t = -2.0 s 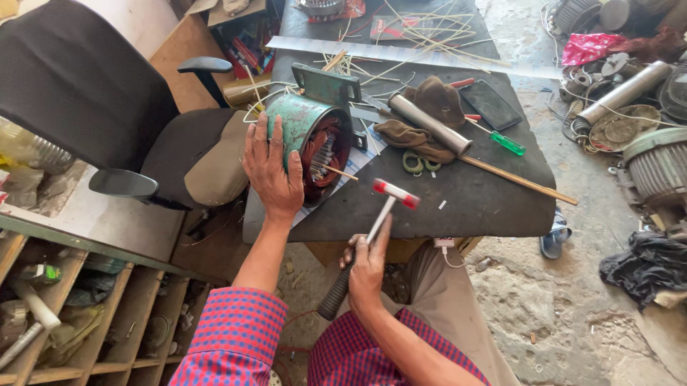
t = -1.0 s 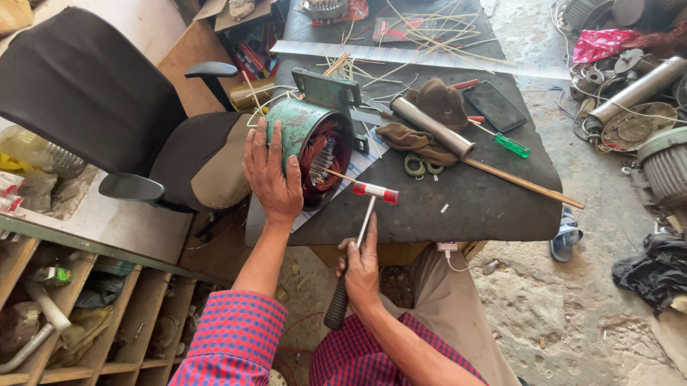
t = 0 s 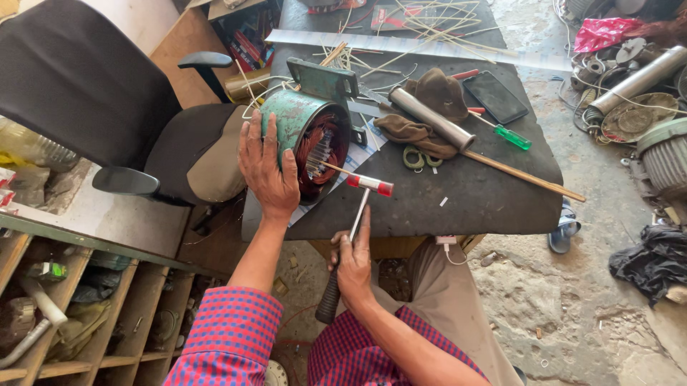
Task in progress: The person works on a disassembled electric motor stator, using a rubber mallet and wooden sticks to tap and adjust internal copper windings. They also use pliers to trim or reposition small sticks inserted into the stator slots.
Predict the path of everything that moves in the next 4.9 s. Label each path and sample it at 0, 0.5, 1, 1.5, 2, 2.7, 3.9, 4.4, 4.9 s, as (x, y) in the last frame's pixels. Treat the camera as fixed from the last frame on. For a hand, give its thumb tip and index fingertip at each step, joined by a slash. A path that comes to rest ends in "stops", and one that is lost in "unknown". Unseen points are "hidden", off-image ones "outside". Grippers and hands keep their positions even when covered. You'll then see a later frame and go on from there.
green motor stator with copper windings: (304, 134) (303, 134) (297, 135) (291, 135) (288, 134) (289, 136) (292, 130) (293, 131) (288, 119)
mallet with red and white head: (353, 233) (401, 188) (406, 175) stops
right hand: (343, 237)/(368, 208) (395, 209)/(398, 166) (356, 181)/(330, 159) (340, 174)/(322, 162) (341, 169)/(337, 165) (339, 167)/(333, 159) (337, 176)/(318, 166) (333, 178)/(322, 167) (334, 174)/(315, 162)

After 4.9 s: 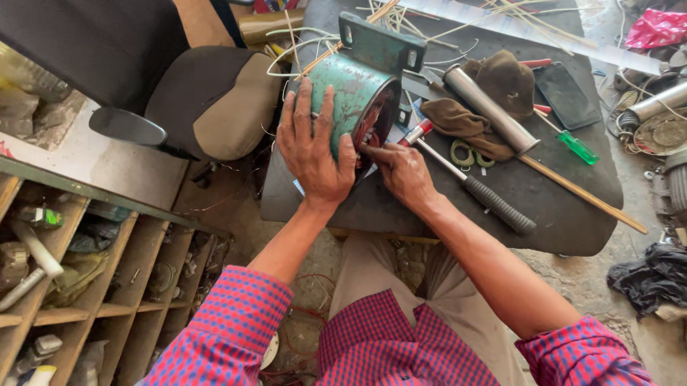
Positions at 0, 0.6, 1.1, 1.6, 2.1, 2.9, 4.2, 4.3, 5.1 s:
green motor stator with copper windings: (352, 99) (354, 102) (357, 109) (361, 118) stops
mallet with red and white head: (462, 176) (462, 176) (462, 176) (470, 181) (415, 221) (395, 218) (384, 219) (389, 218) (390, 215)
left hand: (348, 134)/(328, 91) (361, 143)/(331, 90) (364, 143)/(331, 86) (388, 101)/(358, 51) (385, 96)/(352, 54) stops
right hand: (379, 161)/(360, 145) (377, 152)/(379, 149) (384, 157)/(383, 142) (466, 191)/(460, 166) (413, 222)/(431, 194) (390, 219)/(410, 192) stops

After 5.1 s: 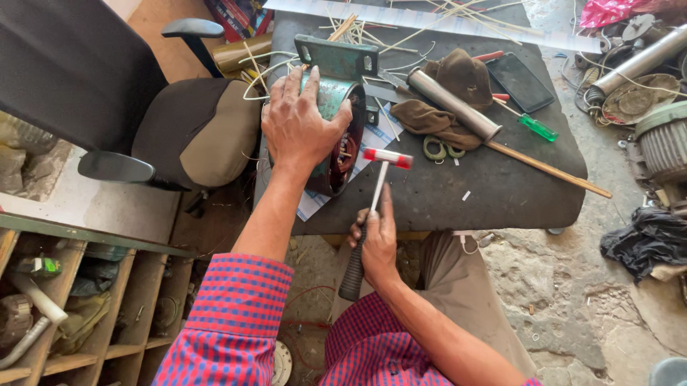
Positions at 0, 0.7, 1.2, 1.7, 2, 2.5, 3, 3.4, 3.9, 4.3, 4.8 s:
mallet with red and white head: (372, 211) (364, 210) (423, 162) (430, 163) stops
short wooden stick: (346, 155) hidden hidden (343, 157) hidden hidden hidden (358, 156) (384, 152) (365, 151) (345, 149)
left hand: (346, 102)/(312, 69) (348, 103)/(313, 69) (347, 103)/(311, 69) (343, 104)/(308, 70) (343, 103)/(309, 70) (343, 108)/(312, 74) (343, 106)/(312, 74) (345, 106)/(313, 72) (342, 117)/(316, 72) (331, 125)/(320, 73) (332, 125)/(316, 75)
right hand: (369, 213)/(384, 184) (361, 215)/(376, 183) (418, 180)/(420, 144) (345, 156)/(356, 144) (348, 158)/(356, 146) (350, 161)/(356, 148) (342, 156)/(349, 147) (377, 162)/(385, 155) (385, 164)/(380, 162) (354, 156)/(357, 151) (346, 156)/(344, 149)

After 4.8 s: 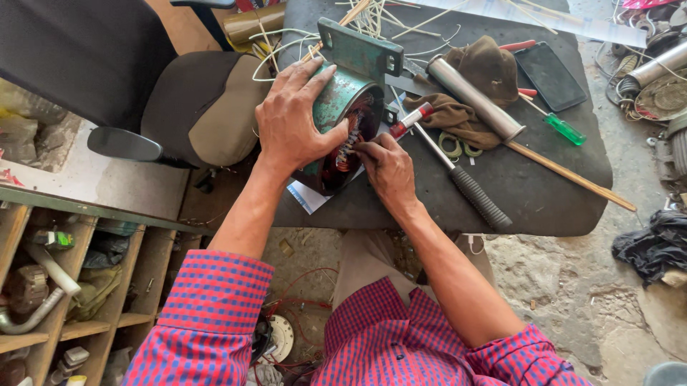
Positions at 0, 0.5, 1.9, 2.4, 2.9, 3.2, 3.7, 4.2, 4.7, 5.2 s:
mallet with red and white head: (450, 166) (450, 166) (450, 166) (450, 166) (450, 166) (450, 166) (452, 165) (418, 213) (414, 209) (440, 170)
short wooden stick: (357, 147) hidden hidden hidden hidden (368, 175) (375, 176) stops
left hand: (344, 121)/(331, 66) (344, 121)/(330, 65) (348, 123)/(331, 69) (342, 122)/(332, 67) (343, 125)/(331, 70) (347, 123)/(330, 66) (352, 123)/(330, 68) (358, 107)/(322, 60) stops
right hand: (358, 152)/(356, 144) (358, 157)/(354, 148) (369, 164)/(350, 152) (368, 165)/(348, 152) (366, 164)/(345, 152) (367, 166)/(363, 144) (454, 183)/(453, 153) (413, 221)/(423, 191) (407, 214)/(420, 186) (435, 193)/(441, 157)

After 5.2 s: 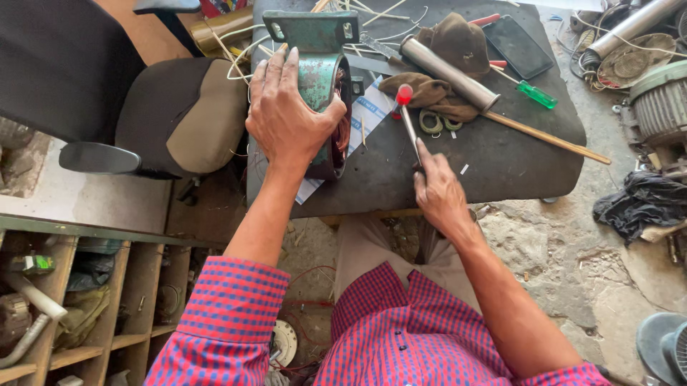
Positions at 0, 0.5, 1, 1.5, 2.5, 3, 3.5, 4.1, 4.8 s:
green motor stator with copper windings: (309, 103) (305, 106) (317, 105) (315, 104) (311, 96) (312, 103) (309, 98) (322, 132) (332, 130)
mallet with red and white head: (419, 150) (412, 139) (412, 139) (412, 139) (412, 139) (412, 139) (412, 139) (412, 139) (438, 169)
short wooden stick: (363, 132) (365, 131) (367, 130) (339, 138) (334, 143) (332, 144) (335, 143) (342, 143) (350, 142)
left hand: (333, 97)/(293, 53) (323, 115)/(284, 65) (309, 126)/(290, 66) (312, 126)/(290, 64) (312, 125)/(287, 61) (316, 124)/(288, 60) (315, 122)/(289, 60) (328, 151)/(296, 87) (339, 137)/(304, 83)
right hand: (416, 173)/(418, 138) (358, 129)/(358, 112) (381, 140)/(380, 132) (361, 149)/(364, 143) (353, 158)/(331, 140) (348, 153)/(355, 144) (347, 151)/(357, 153) (354, 173)/(367, 164) (434, 171)/(426, 138)

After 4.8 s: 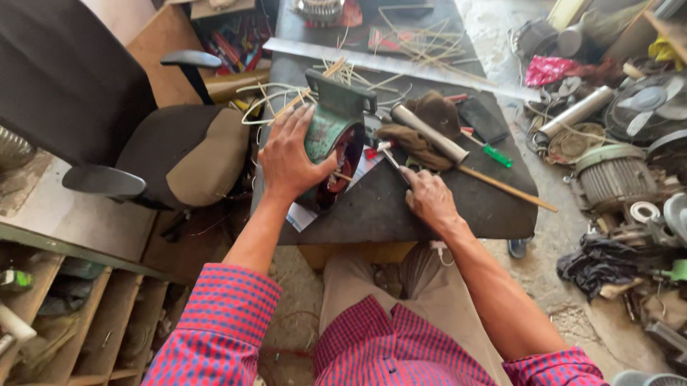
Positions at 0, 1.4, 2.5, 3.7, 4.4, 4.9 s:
green motor stator with copper windings: (328, 145) (318, 131) (318, 131) (318, 130) (321, 130) (324, 128)
mallet with red and white head: (409, 178) (367, 207) (362, 212) (356, 213) (392, 175) (392, 175)
left hand: (333, 151)/(310, 108) (329, 138)/(301, 96) (328, 136)/(302, 96) (328, 137)/(300, 95) (326, 139)/(301, 96) (334, 130)/(309, 87)
right hand: (408, 195)/(402, 167) (366, 215)/(374, 197) (360, 217)/(368, 200) (353, 216)/(364, 196) (337, 160)/(339, 153) (339, 160)/(343, 156)

